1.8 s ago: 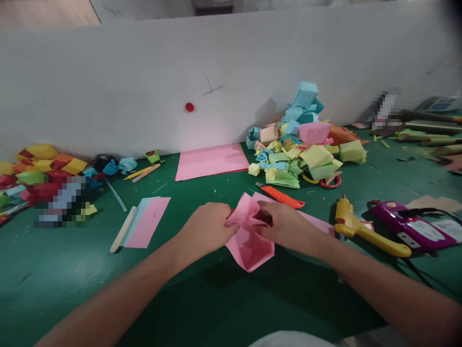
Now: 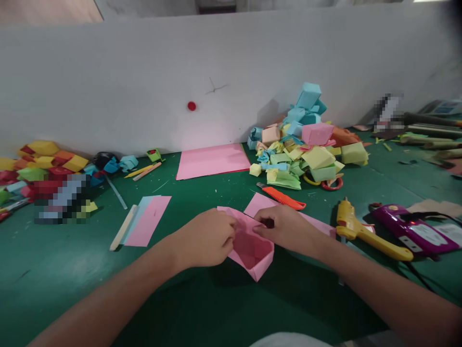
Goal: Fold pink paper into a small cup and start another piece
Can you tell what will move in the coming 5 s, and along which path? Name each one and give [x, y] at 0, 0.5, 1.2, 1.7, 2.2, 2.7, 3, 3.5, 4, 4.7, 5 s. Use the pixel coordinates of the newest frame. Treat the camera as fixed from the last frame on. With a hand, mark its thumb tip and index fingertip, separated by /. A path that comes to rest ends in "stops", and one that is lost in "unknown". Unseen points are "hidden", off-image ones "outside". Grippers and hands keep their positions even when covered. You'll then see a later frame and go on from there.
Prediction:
pink folded paper cup: [250, 243] [246, 233] [254, 243] [250, 238] [259, 241] [255, 247] [254, 247] [251, 242] [257, 236] [257, 235] [252, 230]
left hand: [230, 240]/[229, 250] [223, 210]/[224, 199] [244, 228]/[244, 232] [235, 223]/[237, 199] [243, 229]/[256, 218] [240, 230]/[242, 230] [241, 232]/[232, 238] [231, 225]/[224, 236] [237, 217]/[220, 237] [247, 233]/[245, 231] [237, 228]/[234, 226]
right hand: [255, 227]/[258, 233] [254, 223]/[253, 226] [248, 228]/[251, 217] [256, 228]/[248, 221] [252, 224]/[252, 223] [258, 233]/[264, 235] [258, 233]/[266, 236] [257, 226]/[267, 233] [258, 223]/[265, 229] [262, 225]/[269, 231] [261, 220]/[270, 226]

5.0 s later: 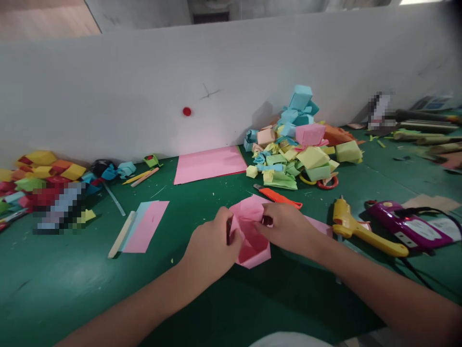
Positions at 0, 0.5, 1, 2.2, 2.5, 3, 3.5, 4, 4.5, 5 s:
pink folded paper cup: [250, 233] [254, 230] [253, 242] [251, 244] [246, 244] [245, 248] [249, 244] [247, 242] [251, 242] [253, 244]
left hand: [234, 231]/[232, 229] [238, 231]/[238, 233] [245, 236]/[249, 240] [234, 237]/[237, 232] [231, 234]/[232, 240] [229, 236]/[229, 242] [233, 233]/[227, 245] [235, 232]/[234, 237] [240, 231]/[240, 227] [238, 234]/[235, 238]
right hand: [258, 222]/[267, 228] [258, 218]/[269, 224] [260, 233]/[264, 234] [257, 235]/[248, 233] [252, 232]/[253, 232] [253, 235]/[251, 238] [257, 232]/[259, 238] [255, 232]/[252, 235] [253, 228]/[258, 233] [259, 230]/[244, 228]

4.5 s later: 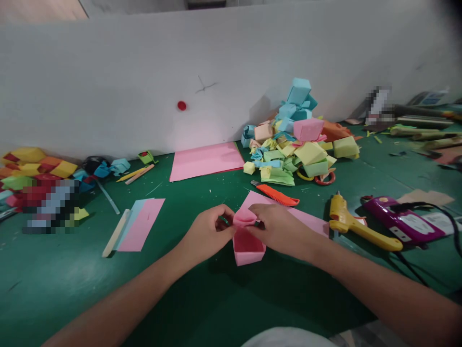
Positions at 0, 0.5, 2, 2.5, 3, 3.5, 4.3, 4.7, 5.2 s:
pink folded paper cup: [248, 239] [249, 241] [240, 235] [242, 239] [242, 240] [246, 242] [248, 243] [246, 249] [248, 250]
left hand: [236, 228]/[237, 224] [234, 231]/[232, 235] [234, 228]/[243, 224] [237, 229]/[245, 225] [237, 228]/[230, 230] [237, 230]/[237, 230] [230, 232]/[232, 242] [225, 240]/[231, 244] [231, 239]/[232, 244]
right hand: [250, 225]/[254, 230] [256, 227]/[241, 225] [245, 238]/[233, 194] [242, 238]/[229, 204] [251, 227]/[249, 226] [259, 224]/[244, 229] [256, 226]/[245, 226] [263, 233]/[252, 238] [261, 234]/[255, 241]

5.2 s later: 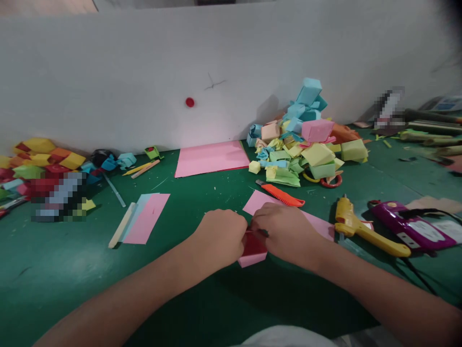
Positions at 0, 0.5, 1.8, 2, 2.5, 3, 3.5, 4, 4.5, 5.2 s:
left hand: [236, 236]/[236, 241] [231, 239]/[234, 241] [235, 233]/[229, 244] [236, 231]/[232, 242] [238, 230]/[244, 225] [235, 227]/[236, 234] [236, 228]/[243, 229] [242, 257]/[246, 236] [233, 241]/[234, 246] [238, 241]/[235, 242]
right hand: [266, 232]/[259, 239] [260, 234]/[257, 237] [255, 232]/[251, 237] [260, 232]/[255, 238] [264, 228]/[253, 233] [265, 225]/[257, 230] [266, 227]/[257, 230] [256, 228]/[249, 234] [262, 234]/[254, 238] [258, 230]/[259, 236]

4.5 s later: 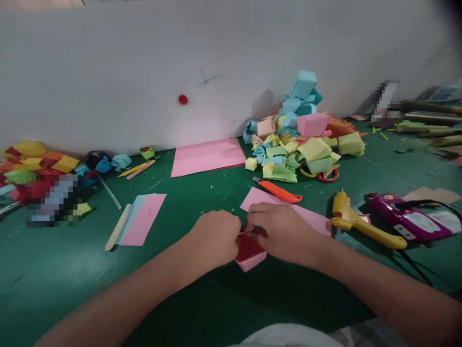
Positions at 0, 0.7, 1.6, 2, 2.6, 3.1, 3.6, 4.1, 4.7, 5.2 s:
pink folded paper cup: [250, 251] [248, 250] [242, 249] [245, 238] [248, 237] [246, 239] [246, 242] [248, 244] [244, 241] [244, 239]
left hand: [230, 240]/[231, 244] [235, 239]/[232, 241] [227, 228]/[221, 243] [226, 231]/[224, 240] [238, 250]/[246, 221] [234, 254]/[243, 228] [236, 263]/[236, 241] [236, 263]/[235, 250] [234, 262]/[232, 255] [234, 263]/[237, 249]
right hand: [258, 231]/[251, 236] [255, 228]/[255, 234] [253, 228]/[250, 234] [253, 222]/[244, 218] [250, 221]/[241, 225] [252, 226]/[242, 230] [252, 226]/[237, 224] [255, 227]/[234, 220] [259, 253]/[258, 249] [261, 252]/[252, 242]

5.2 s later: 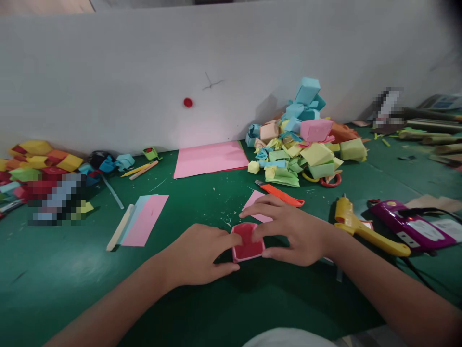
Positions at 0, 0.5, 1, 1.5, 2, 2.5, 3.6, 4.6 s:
pink folded paper cup: [248, 242] [246, 241] [248, 245] [245, 243] [242, 241] [238, 241] [138, 199] [137, 200]
left hand: [237, 267]/[239, 252] [236, 262]/[232, 253] [235, 266]/[230, 259] [229, 259]/[229, 248] [229, 262]/[229, 247] [225, 261]/[228, 248] [139, 206]/[140, 200] [163, 211]/[162, 214]
right hand: [264, 256]/[255, 246] [265, 249]/[256, 243] [269, 250]/[260, 249] [263, 241]/[264, 249] [267, 243]/[254, 248] [268, 239]/[249, 239] [265, 238]/[247, 234] [265, 238]/[247, 235]

